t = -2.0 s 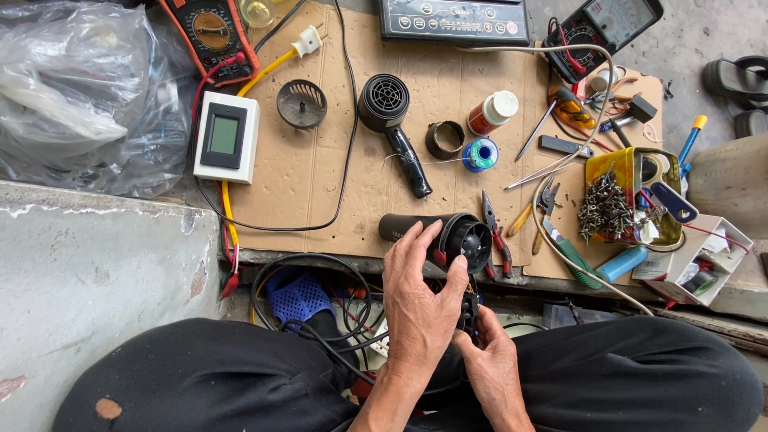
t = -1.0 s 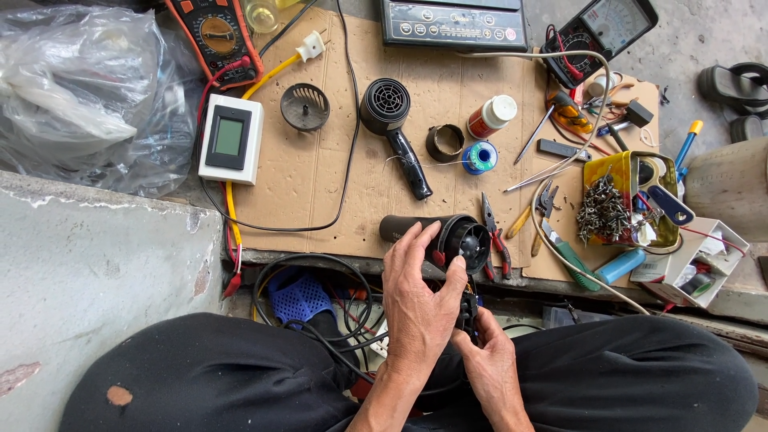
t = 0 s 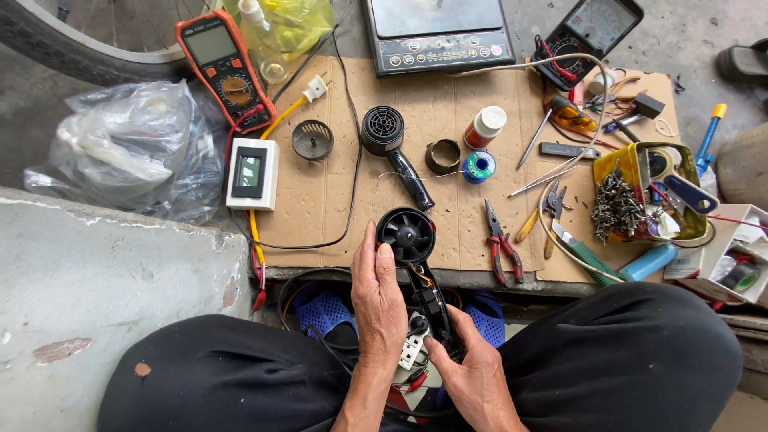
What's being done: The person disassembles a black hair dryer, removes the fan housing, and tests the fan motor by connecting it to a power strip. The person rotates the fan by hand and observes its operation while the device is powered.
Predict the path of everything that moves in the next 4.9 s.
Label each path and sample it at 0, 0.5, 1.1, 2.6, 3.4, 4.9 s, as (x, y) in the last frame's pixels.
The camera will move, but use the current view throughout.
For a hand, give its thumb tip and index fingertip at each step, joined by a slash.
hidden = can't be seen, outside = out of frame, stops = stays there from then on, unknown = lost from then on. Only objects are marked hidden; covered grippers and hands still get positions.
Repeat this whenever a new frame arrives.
left hand: (381, 250)/(372, 223) (399, 250)/(388, 222) (401, 250)/(390, 220) (383, 259)/(377, 230) (383, 257)/(378, 231) (459, 348)/(439, 301)
right hand: (428, 339)/(436, 304) (436, 339)/(443, 300) (435, 340)/(442, 303) (430, 344)/(436, 305) (431, 344)/(438, 305) (470, 326)/(445, 312)

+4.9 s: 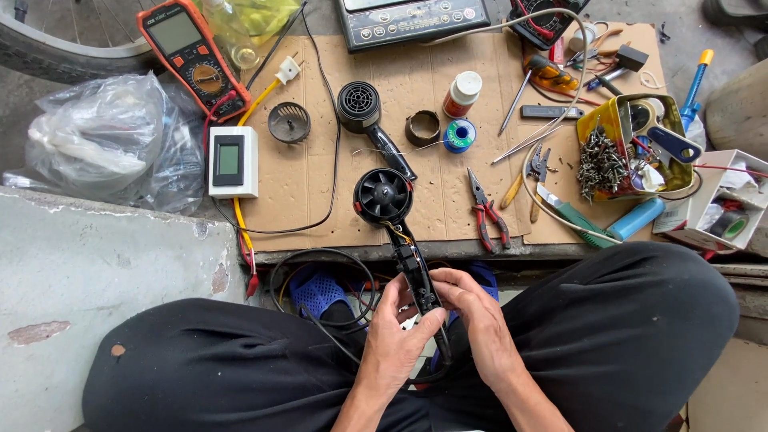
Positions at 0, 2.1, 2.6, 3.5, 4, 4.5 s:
black hair dryer body with exposed fan: (390, 217) (394, 221) (395, 224) (398, 228) (398, 223) (411, 217)
left hand: (438, 312)/(420, 270) (436, 317)/(408, 275) (435, 320)/(405, 277) (431, 325)/(409, 284) (437, 350)/(399, 307) unknown
right hand: (449, 290)/(425, 279) (347, 400)/(350, 389) (419, 346)/(420, 336) (543, 308)/(562, 269) (551, 278)/(573, 242) (567, 274)/(580, 233)

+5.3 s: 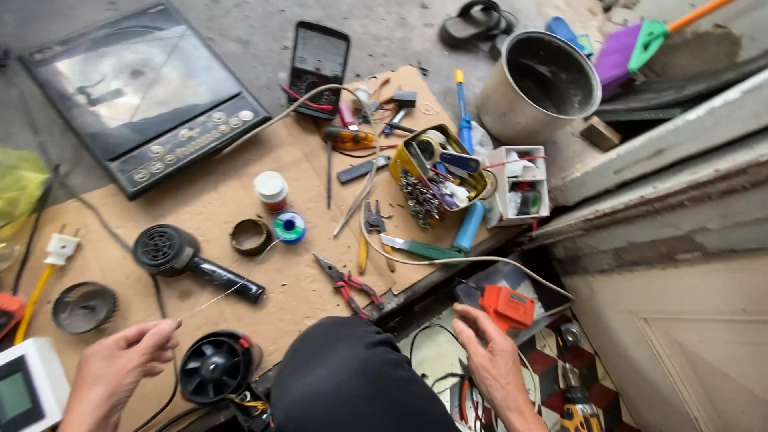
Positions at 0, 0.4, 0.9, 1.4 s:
thin silver solder wire: (226, 292) (215, 278) (218, 276) (200, 297)
orange soldering gun: (505, 308) (505, 308) (522, 305) (559, 349)
left hand: (172, 322)/(176, 326) (148, 325)/(161, 322) (179, 317)/(186, 310) (146, 351)/(152, 332)
right hand: (454, 326)/(451, 312) (523, 360)/(519, 353) (503, 323)/(511, 334) (528, 379)/(539, 394)

